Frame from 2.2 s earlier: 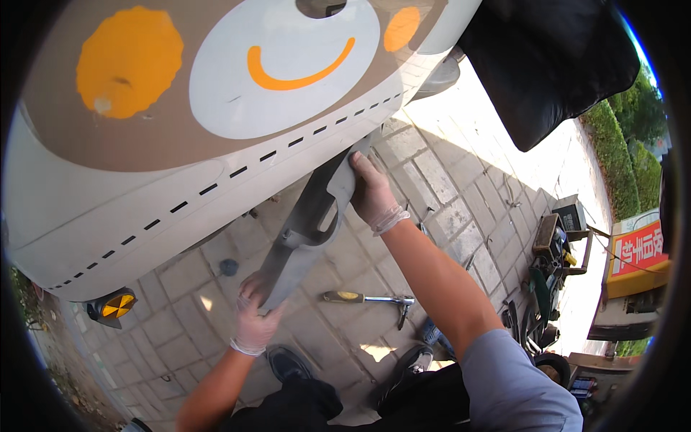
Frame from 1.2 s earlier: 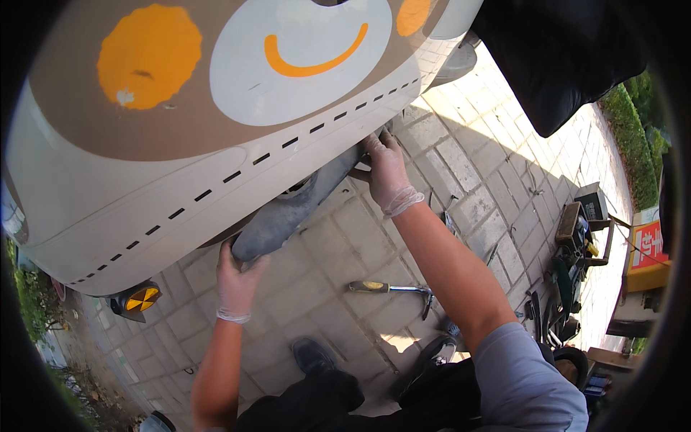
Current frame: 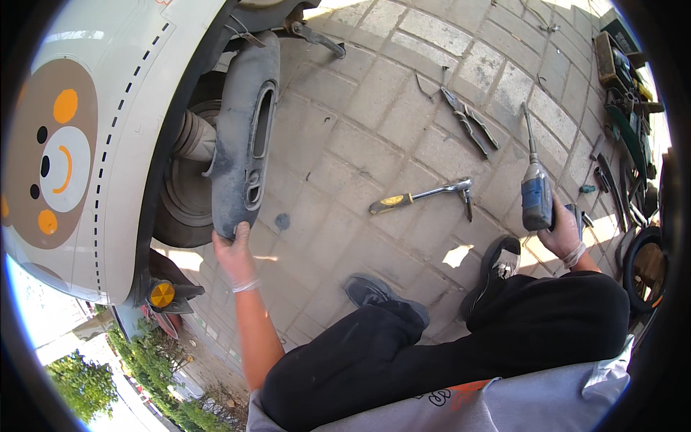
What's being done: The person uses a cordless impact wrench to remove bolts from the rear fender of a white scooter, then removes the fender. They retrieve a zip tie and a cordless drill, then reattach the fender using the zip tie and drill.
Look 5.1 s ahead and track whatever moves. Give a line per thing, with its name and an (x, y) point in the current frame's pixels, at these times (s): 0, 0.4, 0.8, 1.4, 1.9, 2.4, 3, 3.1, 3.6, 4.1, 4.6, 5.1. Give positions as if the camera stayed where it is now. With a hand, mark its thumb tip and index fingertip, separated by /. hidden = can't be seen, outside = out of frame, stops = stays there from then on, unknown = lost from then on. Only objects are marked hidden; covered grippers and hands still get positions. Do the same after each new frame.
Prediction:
gray plastic fender cover: (244, 132) (232, 132) (231, 133) (231, 133) (258, 129) (311, 153) (321, 171) (321, 173) (296, 168) (274, 162) (278, 165) (270, 175)
blue cordless impact wrench: (539, 200) (530, 197) (411, 235) (399, 232) (414, 202) (472, 225) (468, 233) (469, 232) (438, 212) (426, 188) (447, 182) (453, 178)
left hand: (243, 222)/(228, 217) (230, 221)/(217, 213) (228, 224)/(218, 214) (231, 228)/(224, 216) (250, 215)/(243, 208) (317, 269)/(308, 255) (314, 300)/(299, 288) (315, 297)/(299, 288) (294, 254)/(288, 241) (282, 233)/(277, 225) (297, 236)/(293, 227) (301, 239)/(295, 233)
right hand: (541, 226)/(546, 199) (509, 227)/(505, 210) (430, 254)/(422, 226) (414, 244)/(408, 216) (407, 216)/(391, 197) (463, 235)/(447, 215) (470, 222)/(447, 214) (470, 221)/(446, 213) (441, 206)/(417, 197) (427, 180)/(404, 171) (446, 177)/(424, 167) (456, 172)/(431, 161)

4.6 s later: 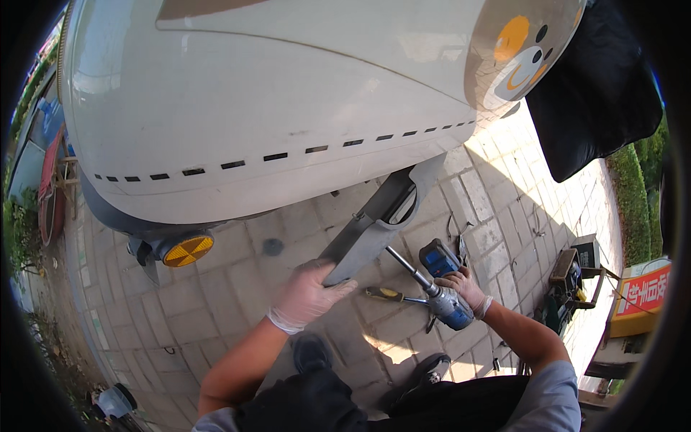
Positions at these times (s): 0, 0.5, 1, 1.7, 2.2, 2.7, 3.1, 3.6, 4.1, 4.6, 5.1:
gray plastic fender cover: (384, 216) (384, 221) (372, 215) (360, 206) (360, 206) (356, 207) (352, 209) (353, 206) (351, 205) (352, 198) (356, 192)
blue cordless impact wrench: (448, 299) (454, 298) (450, 296) (425, 308) (429, 304) (428, 303) (435, 304) (435, 310) (433, 306) (429, 305) (423, 301)
left hand: (354, 283)/(347, 272) (369, 289)/(357, 279) (344, 273)/(340, 256) (327, 253)/(326, 240) (328, 247)/(326, 233) (325, 243)/(324, 228) (324, 240)/(323, 229) (319, 238)/(317, 226) (318, 236)/(315, 227) (314, 233)/(315, 219) (310, 231)/(313, 211)
right hand: (443, 296)/(435, 282) (450, 296)/(443, 280) (443, 295)/(437, 277) (418, 310)/(412, 288) (421, 307)/(415, 283) (419, 305)/(414, 281) (423, 305)/(417, 295) (423, 311)/(419, 299) (429, 292)/(422, 291) (421, 307)/(416, 285) (418, 301)/(412, 282)

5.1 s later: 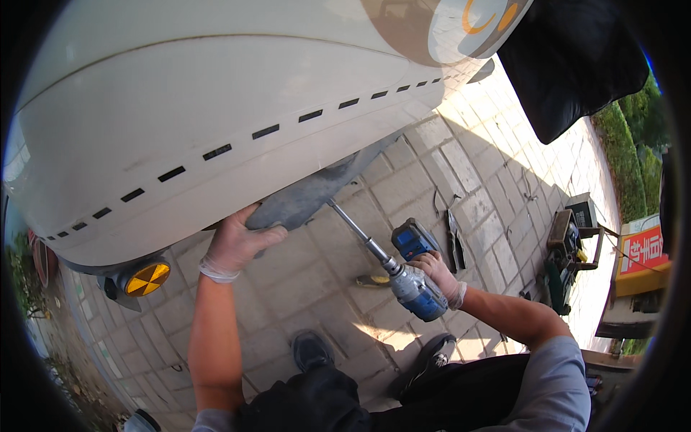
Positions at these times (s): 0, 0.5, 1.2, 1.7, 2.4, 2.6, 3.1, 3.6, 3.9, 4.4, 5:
gray plastic fender cover: (324, 183) (326, 179) (326, 173) (332, 160) (337, 144) (330, 138) (339, 134) (341, 135) (328, 140) (325, 140) (331, 144)
blue cordless impact wrench: (417, 285) (411, 288) (410, 291) (411, 293) (450, 309) (469, 299) stops
left hand: (281, 232)/(282, 210) (275, 234)/(276, 207) (276, 230)/(275, 215) (267, 225)/(265, 205) (317, 175)/(267, 148) (307, 172)/(257, 148) (313, 175)/(275, 152) (314, 173)/(277, 148) (306, 173)/(272, 149) (289, 195)/(239, 164) (281, 203)/(231, 162)
right hand: (412, 285)/(403, 266) (404, 290)/(395, 268) (404, 290)/(399, 275) (406, 291)/(396, 266) (437, 302)/(435, 290) (396, 189)/(393, 182) (367, 115)/(355, 132) (375, 113)/(366, 137) (361, 113)/(347, 134) (372, 118)/(356, 132) (395, 126)/(364, 137)

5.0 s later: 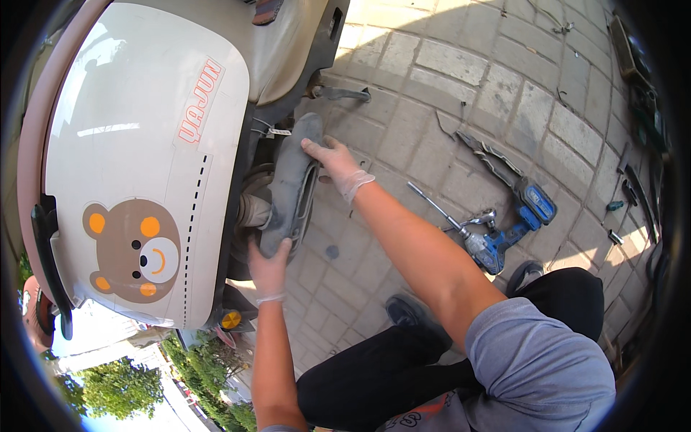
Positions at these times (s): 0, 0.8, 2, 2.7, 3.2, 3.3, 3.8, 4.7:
gray plastic fender cover: (293, 180) (287, 181) (292, 175) (287, 182) (295, 174) (294, 177) (290, 197) (290, 197)
left hand: (288, 242)/(254, 235) (290, 241)/(268, 236) (302, 255)/(273, 243) (298, 254)/(270, 244) (294, 253)/(262, 242) (293, 252)/(260, 240) (358, 251)/(345, 227) (253, 262)/(232, 272)
right hand: (303, 142)/(320, 142) (290, 147)/(320, 135) (320, 113)/(316, 116) (308, 118)/(303, 118) (315, 111)/(312, 118) (323, 116)/(315, 126) (343, 210)/(332, 222) (387, 155)/(379, 162)

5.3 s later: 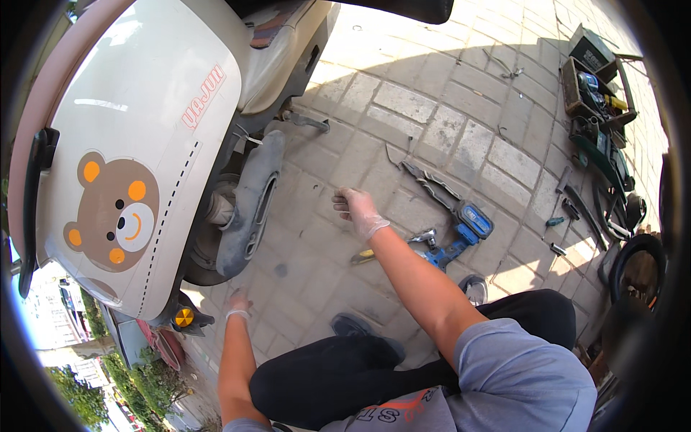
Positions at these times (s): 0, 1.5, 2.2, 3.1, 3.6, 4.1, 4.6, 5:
left hand: (238, 283)/(238, 287) (303, 362)/(339, 345) outside unknown
right hand: (340, 188)/(335, 194) (326, 374)/(335, 353) (475, 295)/(491, 293) outside outside outside outside unknown

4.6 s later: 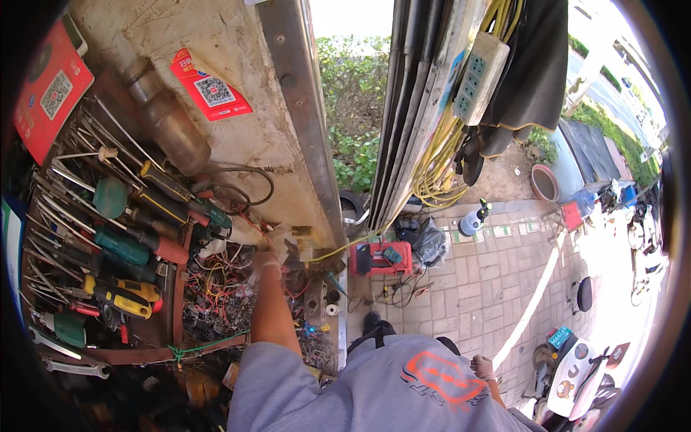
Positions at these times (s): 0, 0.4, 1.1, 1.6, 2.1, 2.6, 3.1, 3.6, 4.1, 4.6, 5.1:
black zip tie: hidden hidden hidden hidden (479, 354) (526, 400) outside (504, 420) (515, 399) (523, 383) (532, 382)
left hand: (270, 244)/(265, 255) (275, 241)/(271, 234) (255, 263)/(251, 266) (267, 306)/(269, 316) (477, 345)/(468, 348) (539, 374)/(532, 383) (545, 400)/(536, 403) (544, 397)/(541, 391) (526, 400)/(534, 393) (530, 384)/(544, 381) (534, 384)/(543, 377)
right hand: (476, 356)/(472, 359) (468, 360)/(463, 363) (465, 367)/(461, 370) (470, 373)/(466, 375) (476, 364)/(484, 351) (515, 416)/(514, 412) outside outside (503, 417)/(503, 415) (523, 383)/(525, 381) (531, 382)/(532, 380)

